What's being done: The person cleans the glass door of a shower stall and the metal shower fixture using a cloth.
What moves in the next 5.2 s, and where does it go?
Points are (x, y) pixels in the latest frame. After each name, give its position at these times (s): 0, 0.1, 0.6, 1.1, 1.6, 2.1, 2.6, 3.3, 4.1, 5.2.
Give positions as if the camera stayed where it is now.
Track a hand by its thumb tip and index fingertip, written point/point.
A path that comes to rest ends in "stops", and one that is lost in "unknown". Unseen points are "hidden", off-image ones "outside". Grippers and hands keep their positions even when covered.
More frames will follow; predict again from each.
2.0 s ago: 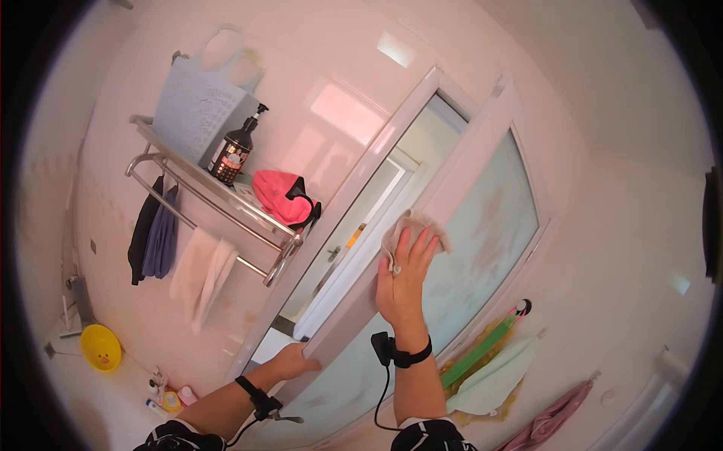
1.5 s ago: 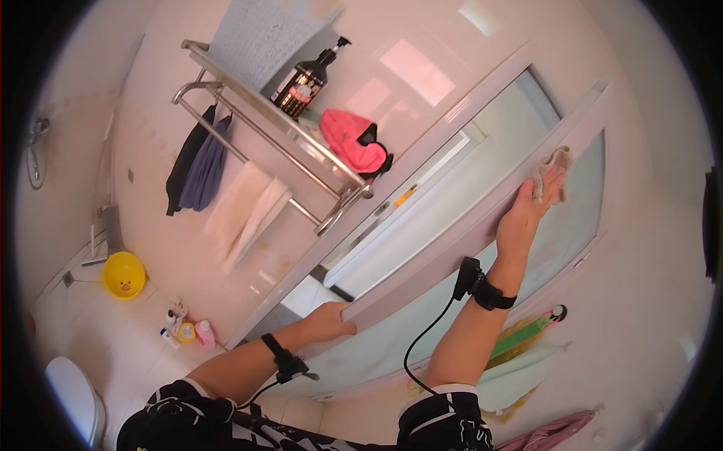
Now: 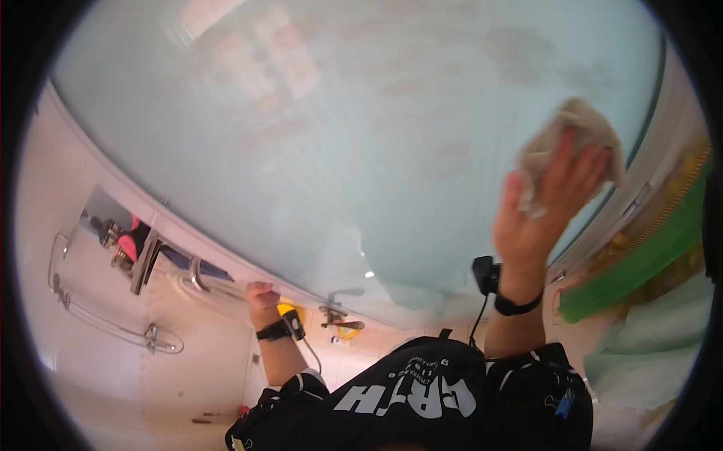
beige cleaning cloth: (571, 147) (622, 165) (562, 204) (323, 274) (317, 305) (479, 130) (359, 234) (419, 184) (245, 248) hidden
frosted glass door with white frame: (361, 158) (380, 148) (368, 161) (370, 229) (363, 266) (385, 157) (419, 127) (369, 137) (370, 154) (366, 202)
left hand: (269, 283)/(268, 254) (268, 284)/(271, 250) (279, 280)/(281, 250) (268, 258)/(295, 264) (255, 303)/(291, 275) (252, 257)/(264, 238) (258, 264)/(275, 246) (270, 253)/(295, 257) (305, 281)/(314, 268) (305, 278)/(319, 264)
right hand: (506, 177)/(553, 136) (589, 176)/(624, 148) (505, 207)/(575, 190) (279, 281)/(320, 265) (268, 307)/(312, 300) (415, 163)/(472, 116) (357, 276)/(326, 240) (406, 209)/(408, 165) (253, 269)/(229, 239) unknown

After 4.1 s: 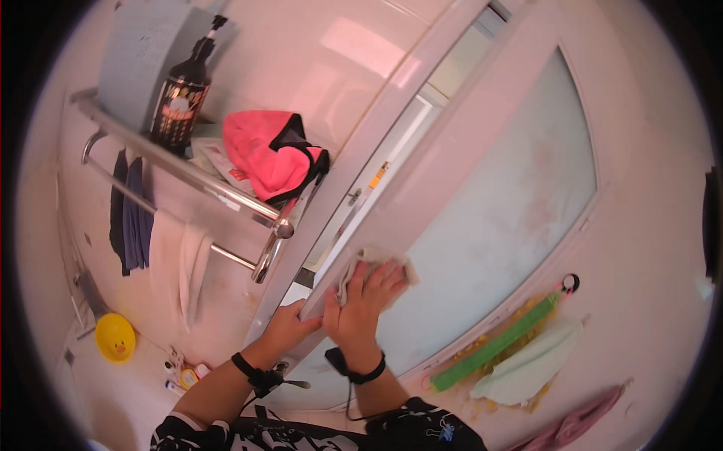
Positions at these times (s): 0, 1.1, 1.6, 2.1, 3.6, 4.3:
beige cleaning cloth: (377, 273) (550, 52) (545, 52) hidden (418, 320) (475, 323)
frosted glass door with white frame: (458, 265) (438, 282) (432, 275) (423, 300) (373, 270) (368, 273)
left hand: (323, 317)/(318, 309) (327, 315)/(321, 308) (325, 309)/(321, 301) (321, 304)/(318, 296) (256, 294)/(257, 276) (221, 287)/(231, 272)
right hand: (334, 290)/(365, 259) (505, 34)/(538, 13) (502, 31)/(529, 12) (452, 61)/(488, 38) (398, 331)/(402, 314) (460, 323)/(475, 320)

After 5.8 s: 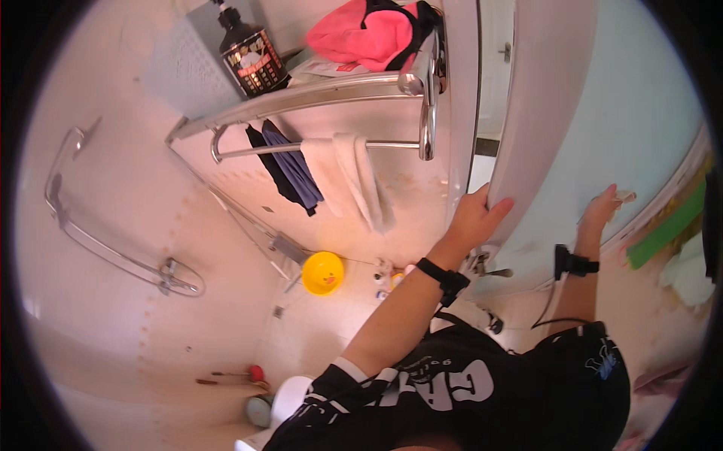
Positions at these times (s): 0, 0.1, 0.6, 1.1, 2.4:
beige cleaning cloth: (619, 200) (602, 168) (626, 145) (667, 167) (542, 239)
frosted glass door with white frame: (593, 158) (579, 148) (541, 119) (536, 106) (567, 152)
left hand: (508, 197)/(501, 191) (499, 193)/(491, 186) (400, 199)/(403, 189) (359, 211)/(365, 194) (417, 229)/(422, 227)
right hand: (613, 182)/(622, 183) (591, 166)/(612, 155) (604, 167)/(614, 137) (651, 187)/(665, 162) (509, 251)/(526, 229)

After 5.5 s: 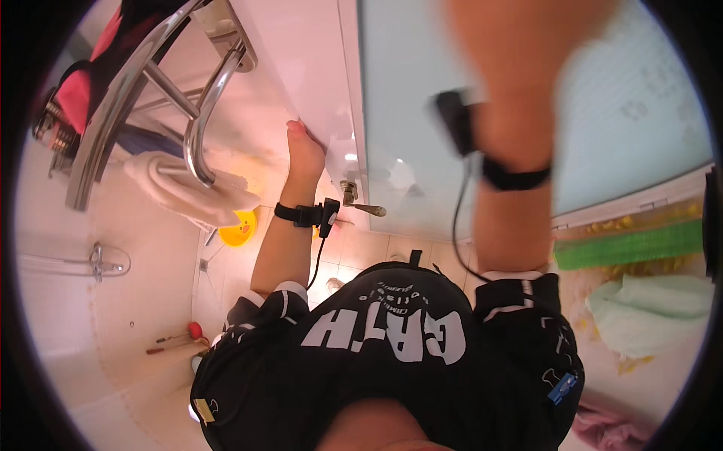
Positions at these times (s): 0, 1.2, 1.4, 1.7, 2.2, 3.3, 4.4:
beige cleaning cloth: hidden (504, 44) hidden (428, 22) (498, 58) hidden hidden
frosted glass door with white frame: (474, 124) (517, 58) (534, 48) (549, 53) (562, 67) (585, 285) (567, 344)
left hand: (294, 112)/(328, 98) (355, 111)/(358, 112) (381, 122)/(375, 123) (401, 143)/(390, 137) (403, 204)/(400, 179) (419, 355)/(481, 347) (402, 277)/(437, 265)
right hand: outside (471, 69)/(482, 24) unknown

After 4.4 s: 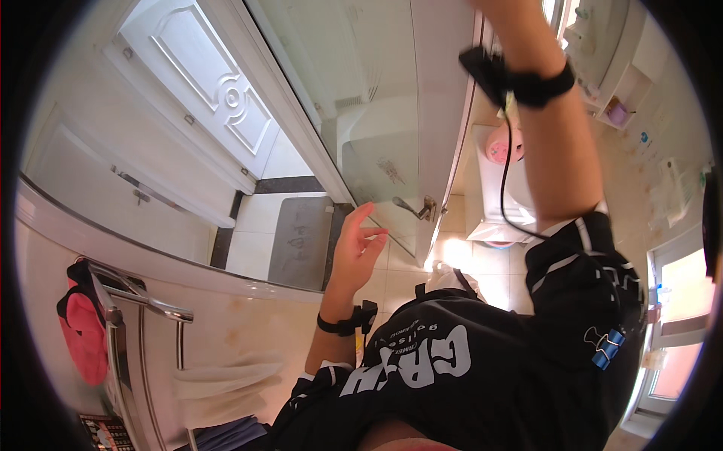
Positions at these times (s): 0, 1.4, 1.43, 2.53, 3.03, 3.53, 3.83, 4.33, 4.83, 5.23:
beige cleaning cloth: hidden hidden hidden (398, 170) (403, 173) (397, 135) (404, 187) (422, 180) (508, 176) (638, 145)
frosted glass door with white frame: (378, 90) (275, 138) (279, 138) (382, 124) (397, 139) (350, 129) (387, 130) (394, 118) (373, 113) (401, 116)
left hand: (381, 238)/(370, 209) (399, 198)/(370, 189) (399, 199)/(369, 191) (412, 166)/(361, 138) (397, 167)/(360, 143) (358, 198)/(325, 180) (392, 165)/(346, 135) (416, 153)/(377, 129) (398, 167)/(357, 143) (397, 120)/(351, 130)

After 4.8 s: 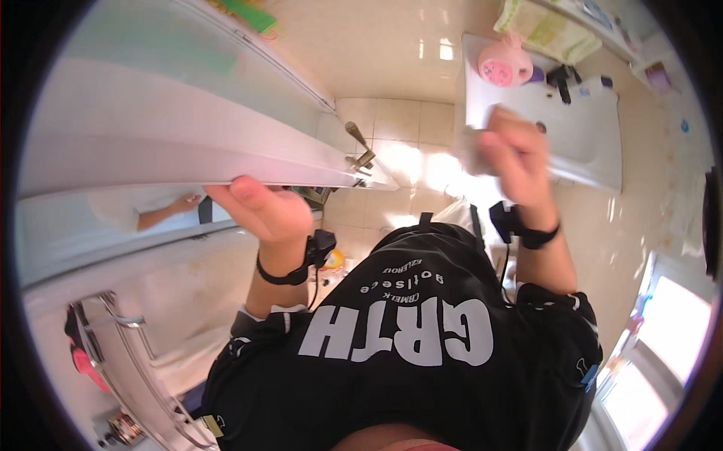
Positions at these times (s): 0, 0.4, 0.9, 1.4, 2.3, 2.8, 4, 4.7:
beige cleaning cloth: (477, 147) (699, 190) (689, 155) (662, 96) outside hidden hidden hidden
frosted glass door with white frame: (203, 96) (268, 70) (342, 17) outside outside hidden outside outside
left hand: (235, 185)/(203, 138) (186, 140)/(152, 166) (304, 6)/(225, 55) outside (409, 6)/outside outside outside (432, 42)/outside

